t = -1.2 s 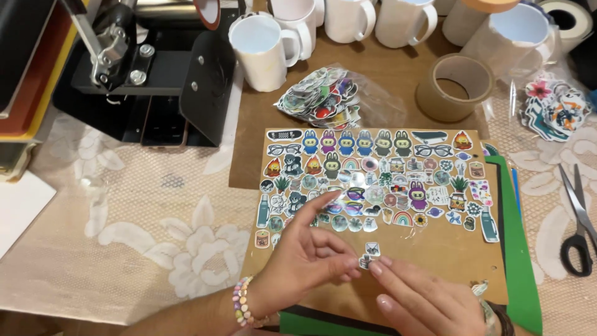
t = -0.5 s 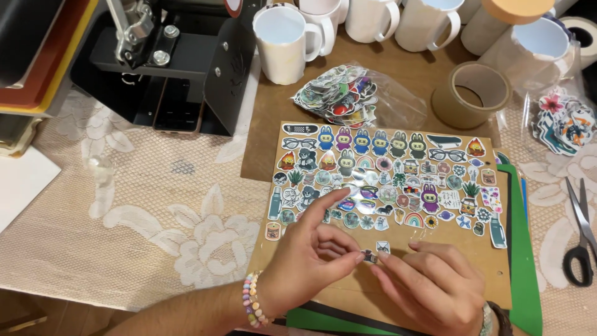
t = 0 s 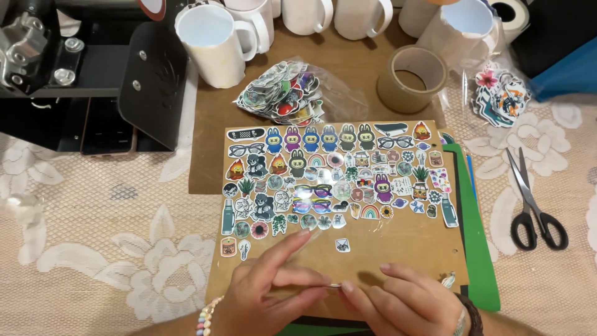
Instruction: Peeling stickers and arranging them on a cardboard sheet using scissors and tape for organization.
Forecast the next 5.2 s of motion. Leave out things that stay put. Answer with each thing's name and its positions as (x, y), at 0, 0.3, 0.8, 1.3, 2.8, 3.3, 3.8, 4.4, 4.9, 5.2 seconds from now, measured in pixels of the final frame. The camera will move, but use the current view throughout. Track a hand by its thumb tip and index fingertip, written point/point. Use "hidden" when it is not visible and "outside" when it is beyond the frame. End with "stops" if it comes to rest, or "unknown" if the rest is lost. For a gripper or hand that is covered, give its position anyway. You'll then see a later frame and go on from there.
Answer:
small dark patterned sticker: (335, 285) (336, 271) (331, 286) (333, 281) (265, 243) (266, 244) (253, 245) (253, 247) (257, 246) (260, 245)
left hand: (322, 293)/(304, 232) (323, 286)/(305, 224) (322, 289)/(307, 229) (326, 283)/(306, 222) (256, 266)/(245, 228) (255, 265)/(245, 229) (255, 264)/(246, 229) (254, 265)/(243, 231) (255, 263)/(246, 231) (255, 262)/(255, 232)
right hand: (356, 300)/(347, 286) (350, 283)/(358, 278) (362, 296)/(349, 283) (363, 300)/(344, 281) (271, 254)/(270, 240) (272, 254)/(272, 240) (253, 259)/(261, 252) (258, 265)/(258, 255) (257, 261)/(261, 251) (264, 265)/(270, 256)

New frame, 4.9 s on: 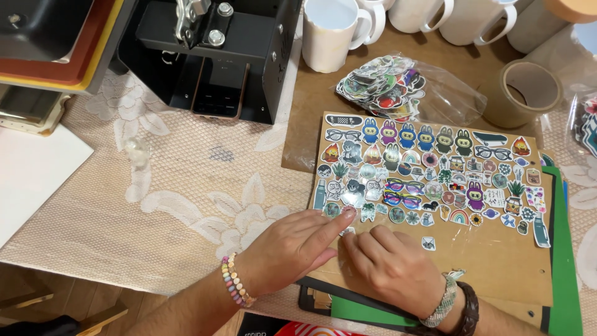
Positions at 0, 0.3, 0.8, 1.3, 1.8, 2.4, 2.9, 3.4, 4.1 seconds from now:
black-handled scissors: hidden hidden hidden outside (559, 325) (467, 301) (479, 279) (474, 278) outside
left hand: (338, 247)/(350, 215) (337, 247)/(354, 218) (333, 225)/(336, 196) (311, 217)/(309, 193) (415, 250)/(420, 241) (451, 260)/(457, 252) (463, 289)/(454, 232) (468, 248)/(490, 232) (363, 183)/(362, 154)
right hand: (345, 246)/(350, 237) (347, 251)/(354, 243) (584, 232)/(566, 235) (592, 262)/outside (524, 319)/(551, 295) (430, 334)/(452, 305) (466, 278)/(476, 273) (511, 286)/(492, 262) (586, 251)/outside

